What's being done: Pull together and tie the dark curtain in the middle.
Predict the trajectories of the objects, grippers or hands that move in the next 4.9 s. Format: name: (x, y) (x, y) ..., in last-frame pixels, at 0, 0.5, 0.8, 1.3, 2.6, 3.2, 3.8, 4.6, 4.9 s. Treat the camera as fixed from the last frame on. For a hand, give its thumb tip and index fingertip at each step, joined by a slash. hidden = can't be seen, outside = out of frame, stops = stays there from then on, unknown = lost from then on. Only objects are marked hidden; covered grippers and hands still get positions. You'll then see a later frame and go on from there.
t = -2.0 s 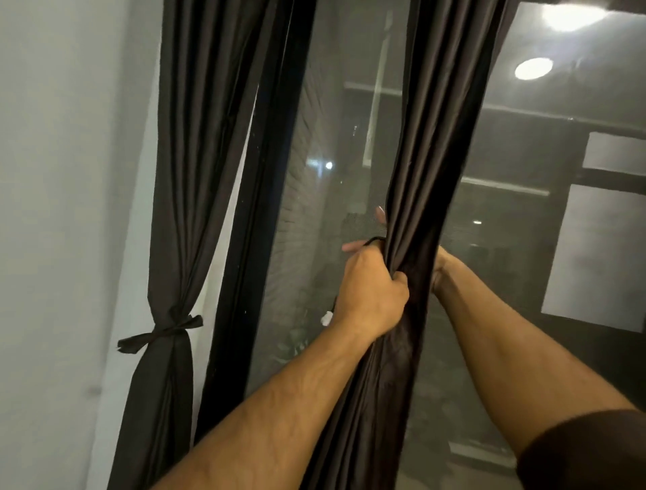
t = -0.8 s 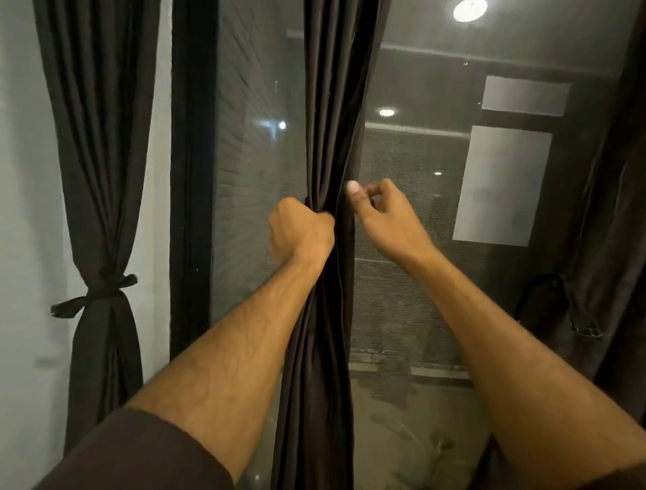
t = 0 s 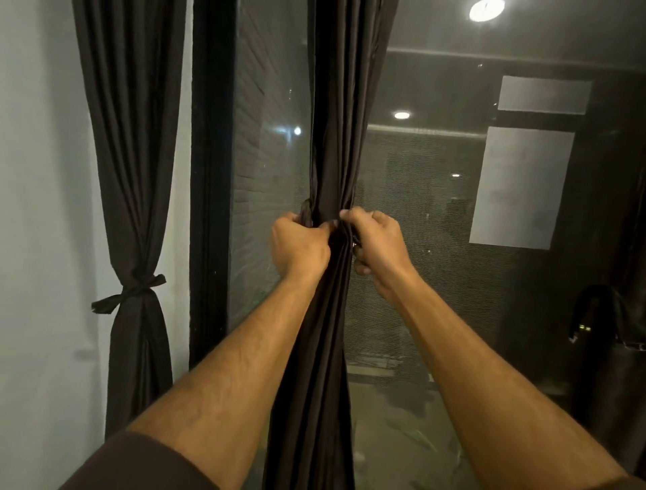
dark brown curtain: (331, 207) (333, 209) (330, 206) (326, 204) (325, 204) (333, 209) (356, 235) (333, 201) hidden
dark tieback strap with white ends: (308, 212) (327, 236) (329, 237) (327, 226) (321, 223) (330, 230) (357, 211) (327, 214) hidden
left hand: (332, 218)/(319, 222) (318, 221)/(332, 233) (331, 225)/(339, 231) (333, 224)/(332, 225) (321, 224)/(311, 228) (328, 233)/(322, 234) (330, 222)/(331, 221) (414, 248)/(413, 246) (601, 327)/(590, 333)
right hand: (345, 215)/(350, 226) (339, 224)/(348, 235) (339, 234)/(335, 239) (332, 249)/(324, 237) (331, 229)/(331, 222) (339, 218)/(342, 228) (404, 189)/(405, 202) (438, 215)/(445, 222) (631, 261)/(641, 267)

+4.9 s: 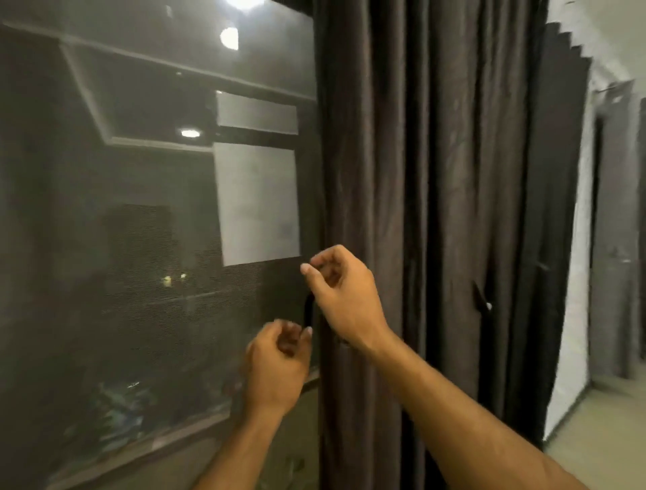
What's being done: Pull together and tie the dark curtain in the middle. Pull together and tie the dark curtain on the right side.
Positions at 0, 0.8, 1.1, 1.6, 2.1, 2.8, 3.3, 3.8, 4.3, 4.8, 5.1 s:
dark brown curtain: (389, 222) (420, 188) (422, 180) (420, 192) (403, 205) (346, 181) (372, 189) (355, 177) (242, 163) (230, 201) (268, 230)
dark tieback strap with white ends: (309, 305) hidden hidden hidden hidden hidden hidden hidden hidden hidden (210, 370)
left hand: (308, 329)/(300, 338) (356, 277)/(356, 266) (392, 270)/(356, 247) (365, 256)/(345, 228) (365, 232)/(338, 192) (296, 217)/(280, 180) (332, 225)/(340, 186) (348, 218)/(322, 167) (224, 208)/(220, 154) (182, 183)/(202, 201) (216, 288)/(224, 289)
right hand: (303, 264)/(312, 267) (375, 229)/(402, 213) (363, 240)/(357, 226) (407, 197)/(441, 192) (348, 208)/(362, 179) (289, 197)/(287, 185) (401, 164)/(420, 193) (335, 170)/(338, 129) (211, 166)/(205, 103) (222, 146)/(214, 150) (254, 233)/(244, 244)

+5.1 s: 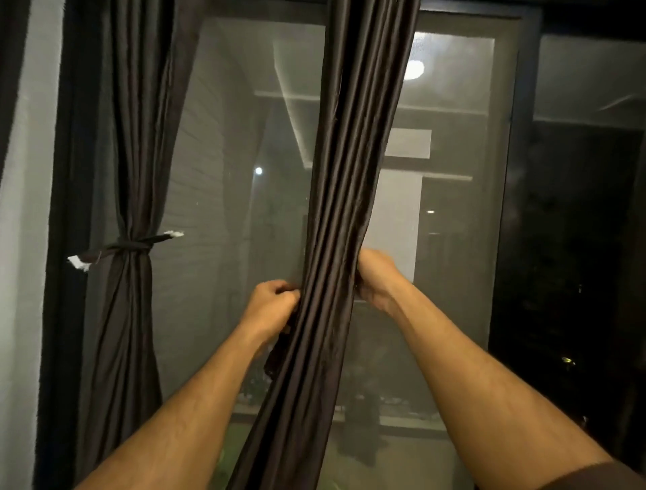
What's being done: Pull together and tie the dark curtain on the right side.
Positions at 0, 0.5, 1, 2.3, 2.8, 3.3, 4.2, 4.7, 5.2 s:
dark brown curtain: (333, 253) (336, 287) (362, 287) (365, 305) (372, 302) (373, 309) (373, 309) (360, 306) (346, 300)
dark tieback strap with white ends: (275, 359) (299, 323) (315, 327) (305, 323) (305, 323) (305, 323) (305, 323) (305, 323) (317, 324)
left hand: (298, 294)/(306, 296) (313, 322)/(302, 342) (317, 348)/(326, 341) (318, 339)/(323, 362) (322, 341)/(329, 340) (339, 348)/(346, 347) (372, 352)/(374, 359) (347, 346)/(351, 350) (330, 322)/(316, 324)
right hand: (341, 254)/(333, 261) (332, 298)/(322, 310) (369, 315)/(373, 297) (313, 375)/(304, 360) (357, 364)/(369, 358) (380, 386)/(397, 367) (372, 390)/(361, 369) (374, 355)/(376, 349) (353, 315)/(343, 329)

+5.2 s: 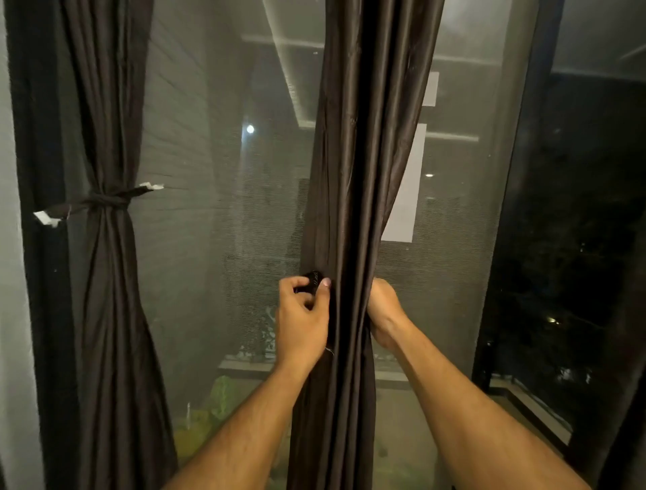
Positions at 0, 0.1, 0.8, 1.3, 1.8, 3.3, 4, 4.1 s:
dark brown curtain: (343, 258) (341, 257) (345, 261) (345, 269) (342, 278) (339, 281) (346, 276) (346, 276)
dark tieback strap with white ends: (312, 281) (308, 278) (297, 325) (313, 300) (389, 313) (337, 315) (344, 310) (343, 312)
left hand: (326, 279)/(311, 282) (323, 275)/(309, 269) (325, 259)/(336, 280) (329, 262)/(323, 275) (339, 281)/(327, 286) (326, 321)/(328, 307) (345, 297)/(333, 316) (344, 300)/(334, 316)
right hand: (351, 274)/(340, 288) (337, 278)/(335, 289) (327, 269)/(325, 271) (328, 271)/(336, 278) (364, 289)/(382, 282) (345, 326)/(342, 303) (345, 316)/(342, 311) (350, 314)/(346, 302)

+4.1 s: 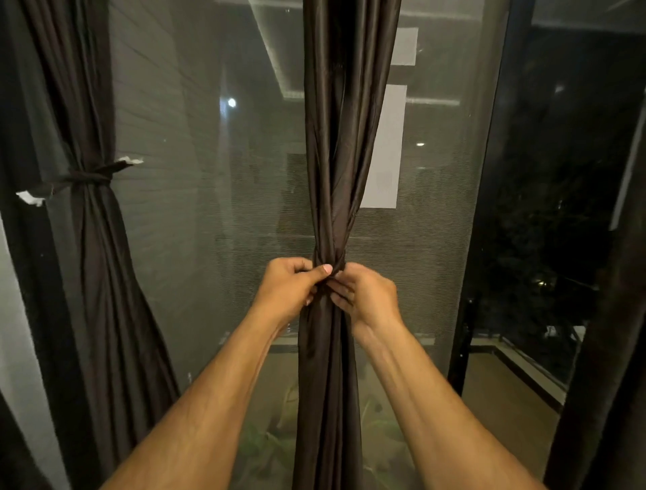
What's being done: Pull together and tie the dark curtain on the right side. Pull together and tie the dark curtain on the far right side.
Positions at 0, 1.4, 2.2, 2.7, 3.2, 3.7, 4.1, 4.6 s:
dark brown curtain: (331, 242) (338, 244) hidden hidden hidden hidden hidden (414, 241)
dark brown curtain: (611, 354) (611, 354) (611, 354) (611, 354) outside outside outside (553, 178)
dark tieback strap with white ends: (329, 275) (340, 261) hidden hidden hidden hidden hidden (329, 259)
left hand: (330, 265)/(321, 281) (312, 270)/(315, 260) outside outside outside outside outside (595, 194)/(591, 174)
right hand: (337, 278)/(333, 267) (363, 256)/(369, 257) outside outside outside outside outside (596, 163)/(576, 142)

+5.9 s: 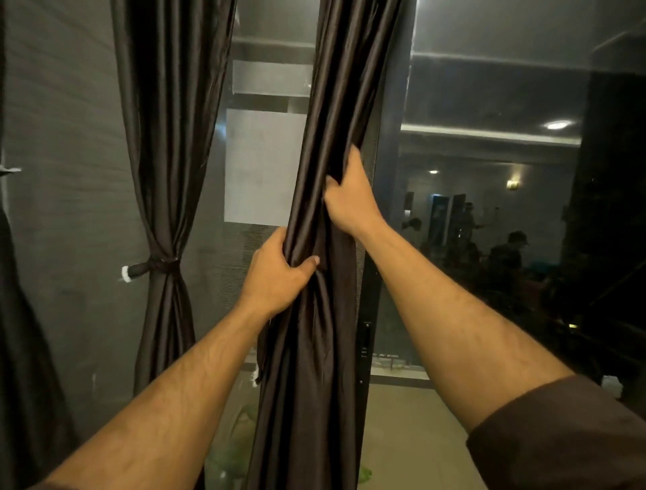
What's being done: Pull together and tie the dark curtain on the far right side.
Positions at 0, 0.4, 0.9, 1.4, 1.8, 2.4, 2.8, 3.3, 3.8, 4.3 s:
dark brown curtain: (323, 248) (356, 263) (369, 266) (368, 280) (369, 286) (371, 307) (356, 299) (357, 296) (369, 300) (375, 295)
left hand: (316, 256)/(306, 234) (320, 261)/(336, 281) (306, 310)/(298, 298) (321, 313)/(320, 296) (312, 315)/(311, 303) (308, 321)/(307, 311) (301, 322)/(303, 319) (322, 322)/(332, 309) (328, 321)/(329, 316) (329, 321)/(328, 313)
right hand: (327, 182)/(336, 144) (364, 213)/(352, 224) (334, 283)/(354, 281) (333, 308)/(335, 319) (353, 305)/(353, 314) (354, 314)/(365, 306) (379, 319)/(436, 306) (361, 328)/(357, 325) (363, 331)/(371, 324) (384, 316)/(393, 310)

